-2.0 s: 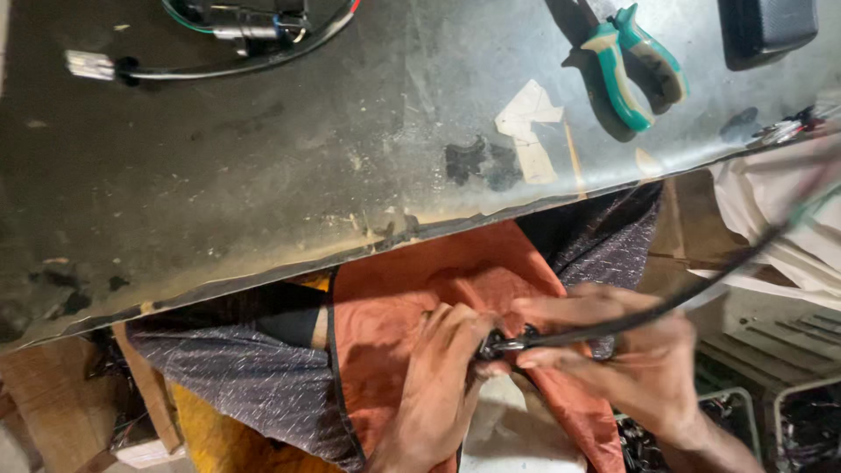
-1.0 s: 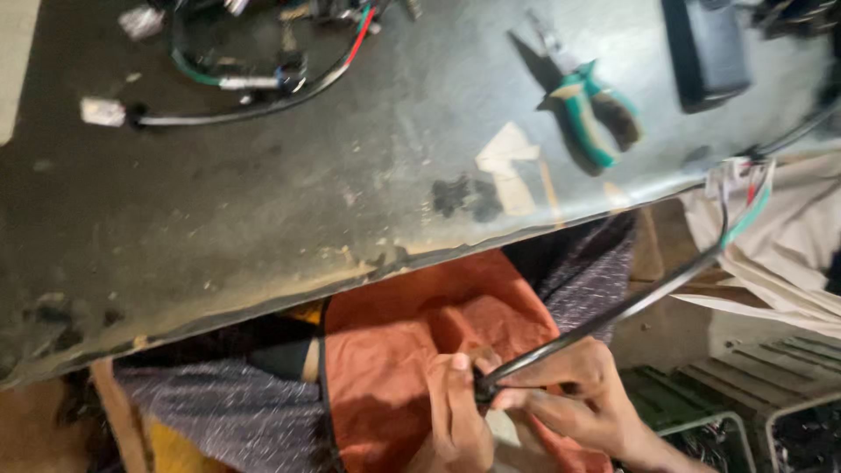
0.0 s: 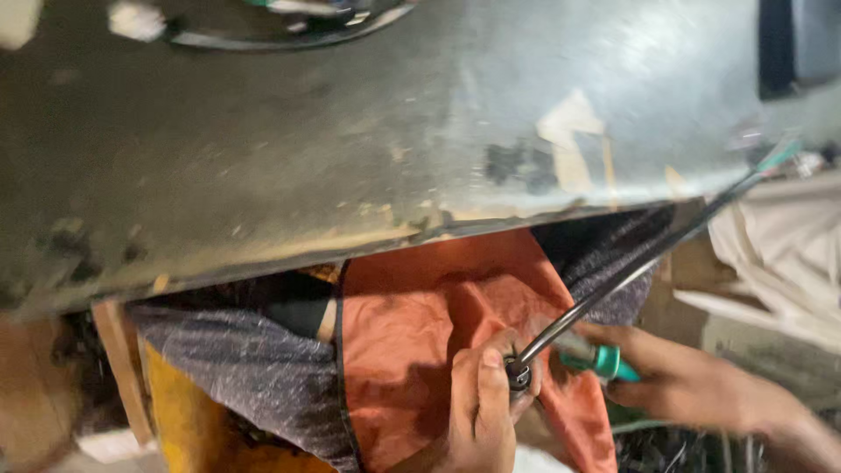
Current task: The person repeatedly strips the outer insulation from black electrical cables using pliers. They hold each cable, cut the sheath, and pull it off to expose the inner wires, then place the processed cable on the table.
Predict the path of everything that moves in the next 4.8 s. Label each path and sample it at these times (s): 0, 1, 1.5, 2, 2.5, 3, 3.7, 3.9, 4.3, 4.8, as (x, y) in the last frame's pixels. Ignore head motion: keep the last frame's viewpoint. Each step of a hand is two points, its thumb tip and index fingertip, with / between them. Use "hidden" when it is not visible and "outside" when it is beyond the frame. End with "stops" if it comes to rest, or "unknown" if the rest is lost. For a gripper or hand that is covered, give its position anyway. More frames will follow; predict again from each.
teal-handled long-nose pliers: (602, 361) (574, 344) (558, 347) (590, 248) (658, 42) stops
black cable with ignition switch: (650, 256) (511, 201) (373, 256) (427, 363) hidden hidden hidden hidden hidden hidden
black cable with ignition switch: (315, 39) (315, 39) (315, 39) (315, 39) (331, 76) (513, 391) (651, 358) (661, 339) (641, 348) (665, 322)
left hand: (481, 351)/(516, 350) (519, 349)/(502, 334) (518, 370)/(492, 337) (465, 317)/(438, 264) (199, 129)/(194, 85) (307, 314)/(312, 297) (482, 337)/(481, 318) (517, 366)/(506, 335) (519, 362)/(529, 351) (481, 351)/(472, 328)
right hand: (635, 402)/(601, 361) (609, 366)/(600, 327) (595, 342)/(590, 314) (600, 213)/(579, 193) (810, 79)/(745, 36) (456, 471)/(402, 449) (578, 398)/(563, 395) (570, 379)/(549, 375) (521, 378)/(526, 364) (525, 366)/(519, 333)

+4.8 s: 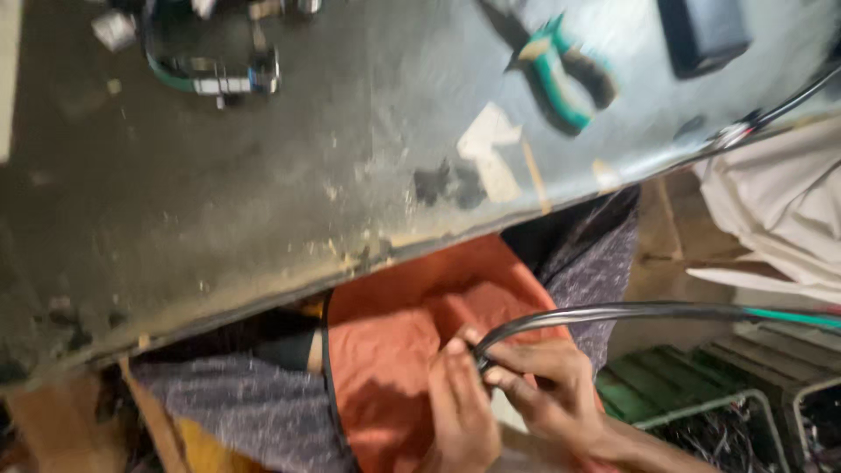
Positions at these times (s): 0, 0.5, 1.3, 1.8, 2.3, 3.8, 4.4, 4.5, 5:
teal-handled long-nose pliers: (552, 53) (552, 53) (557, 351) (573, 362) (550, 335) (541, 70) (552, 73) stops
black cable with ignition switch: (631, 310) (599, 341) (586, 285) (577, 292) (423, 223) outside hidden hidden hidden
black cable with ignition switch: (155, 55) (155, 55) (155, 55) (155, 55) (155, 55) (155, 55) (366, 106) (519, 241) (563, 404)
left hand: (462, 363)/(451, 341) (448, 340)/(458, 324) (454, 364)/(493, 365) (443, 353)/(488, 357) (456, 362)/(461, 320) outside/(3, 225) (414, 240)/(421, 171) (559, 363)/(551, 338) (483, 365)/(498, 370)
right hand: (501, 372)/(489, 341) (492, 365)/(485, 347) (603, 386)/(557, 323) (598, 364)/(569, 315) (586, 348)/(562, 309) (539, 114)/(566, 60) (664, 122)/(607, 100) (582, 231)/(504, 231) (667, 437)/(643, 468)

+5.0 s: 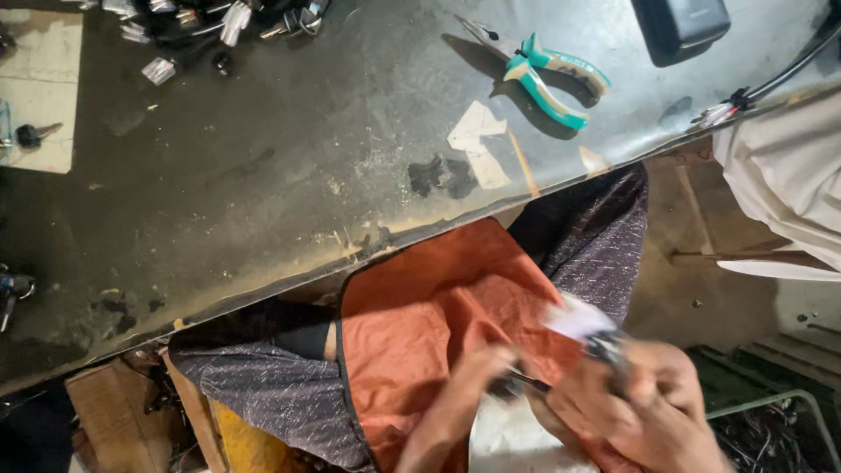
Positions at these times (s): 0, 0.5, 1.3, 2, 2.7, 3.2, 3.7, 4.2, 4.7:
teal-handled long-nose pliers: (532, 68) (532, 68) (532, 68) (532, 68) (532, 68) (532, 68) (653, 166) (560, 326) (569, 322)
black cable with ignition switch: (565, 388) (430, 391) (617, 284) (607, 294) (607, 303) (577, 277) (447, 251) (560, 265) (463, 215)
left hand: (493, 355)/(508, 361) (342, 345)/(382, 356) (487, 383)/(485, 342) (489, 388)/(494, 356) (474, 350)/(500, 348) (465, 359)/(483, 331) (390, 342)/(448, 356) (439, 315)/(483, 317) (467, 337)/(494, 322)
right hand: (650, 405)/(632, 439) (491, 415)/(485, 416) (549, 347)/(531, 323) (513, 395)/(520, 368) (517, 370)/(504, 351) (513, 346)/(504, 324) (577, 211)/(577, 182) (580, 323)/(549, 279) (613, 320)/(577, 281)

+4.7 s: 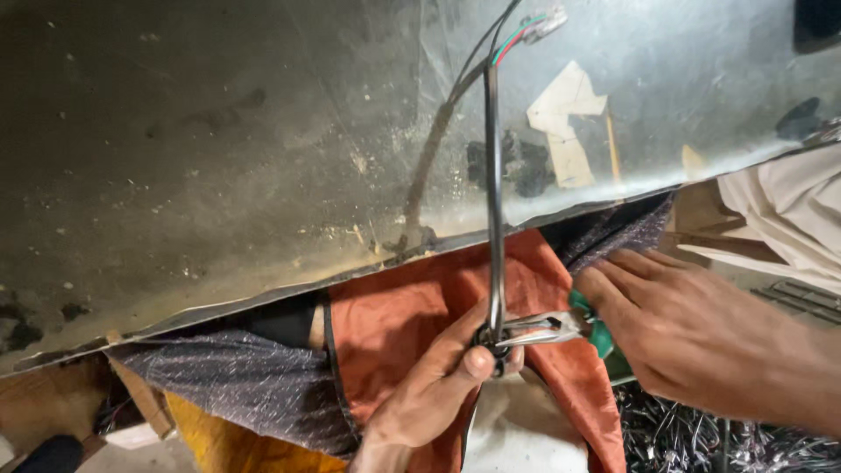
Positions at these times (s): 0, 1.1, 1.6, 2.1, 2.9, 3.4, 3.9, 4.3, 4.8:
teal-handled long-nose pliers: (589, 323) (539, 357) (601, 26) (609, 23) (638, 38) stops
black cable with ignition switch: (495, 197) (364, 296) outside hidden hidden hidden hidden hidden hidden
black cable with ignition switch: hidden hidden hidden hidden (603, 415) (459, 449) (581, 276) (700, 342) (699, 342)
left hand: (505, 358)/(521, 328) (496, 385)/(471, 355) outside unknown
right hand: (631, 322)/(598, 277) (591, 355)/(593, 333) (593, 82)/(644, 20) (594, 93)/(643, 15) (718, 426)/(658, 424) (468, 461)/(449, 421) (591, 346)/(570, 359) (584, 381)/(556, 365) (535, 405)/(544, 389)

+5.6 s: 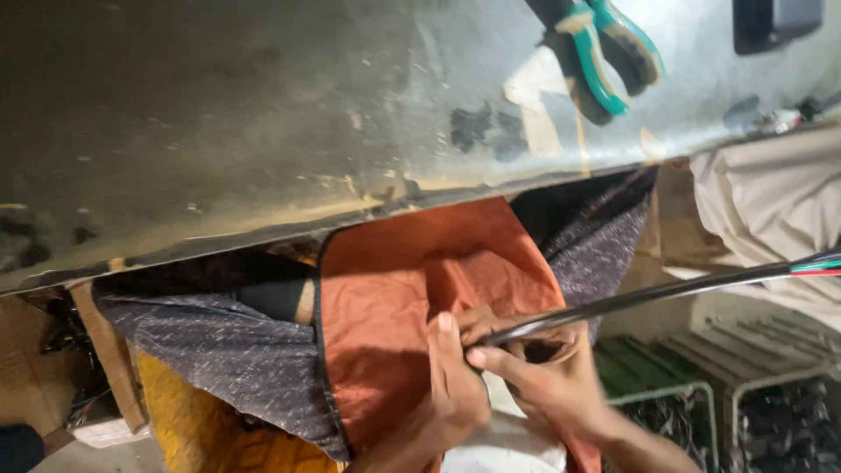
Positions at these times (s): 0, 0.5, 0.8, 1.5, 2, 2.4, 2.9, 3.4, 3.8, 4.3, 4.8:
teal-handled long-nose pliers: (594, 29) (588, 87) (578, 342) (556, 323) (534, 317) (534, 348) (622, 53) outside (643, 71) stops
black cable with ignition switch: (657, 293) (628, 235) (581, 219) (434, 199) (471, 191) (313, 394) (14, 196) hidden hidden hidden hidden
black cable with ignition switch: outside outside outside outside outside outside outside (570, 36) (715, 256) (577, 260) (655, 263)
left hand: (456, 327)/(502, 340) (438, 358)/(480, 378) (460, 344)/(490, 380) (471, 329)/(502, 330) (479, 334)/(491, 327) (483, 356)/(472, 329) (222, 185)/(206, 194) outside (486, 388)/(494, 338) (471, 381)/(472, 333) (493, 352)/(498, 337)
right hand: (487, 345)/(486, 328) (584, 168)/(587, 109) (593, 375)/(556, 326) (600, 334)/(578, 301) (572, 321)/(552, 286) (575, 337)/(580, 321) (604, 100)/(622, 53) (597, 68)/outside (562, 372)/(509, 332) (557, 341)/(516, 354) (558, 354)/(544, 347)

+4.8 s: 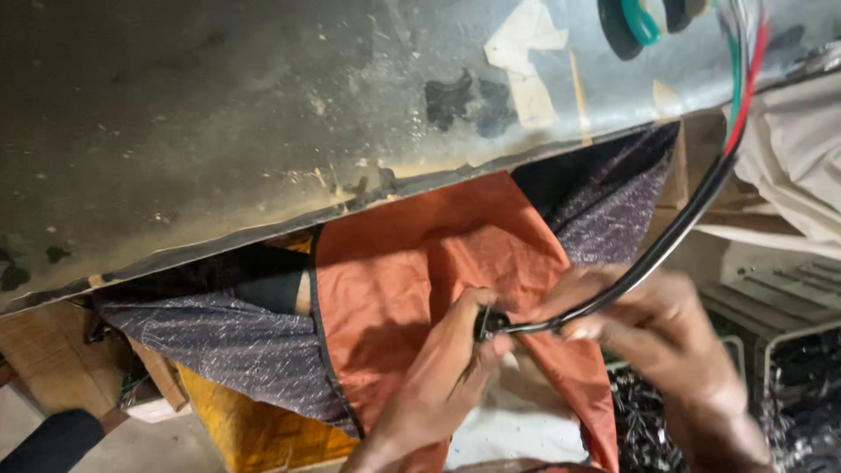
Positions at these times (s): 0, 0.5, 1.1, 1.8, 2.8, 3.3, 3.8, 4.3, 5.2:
teal-handled long-nose pliers: (650, 13) (650, 13) (650, 13) outside (570, 297) (540, 291) (531, 337) outside outside
black cable with ignition switch: (664, 250) (674, 318) (663, 336) (678, 324) (457, 138) (483, 140) (370, 235) (435, 141) hidden
left hand: (495, 337)/(501, 321) (488, 334)/(497, 339) (491, 325)/(484, 300) (454, 346)/(498, 358) (471, 305)/(510, 296) (479, 318)/(501, 312) (488, 372)/(477, 339) (431, 316)/(412, 278) unknown
right hand: (563, 338)/(548, 332) (511, 364)/(523, 346) (515, 346)/(506, 319) (618, 81)/(645, 5) (621, 304)/(597, 271) (578, 294)/(557, 264) (579, 351)/(576, 324) (482, 184)/(462, 200) (433, 125)/(417, 77)

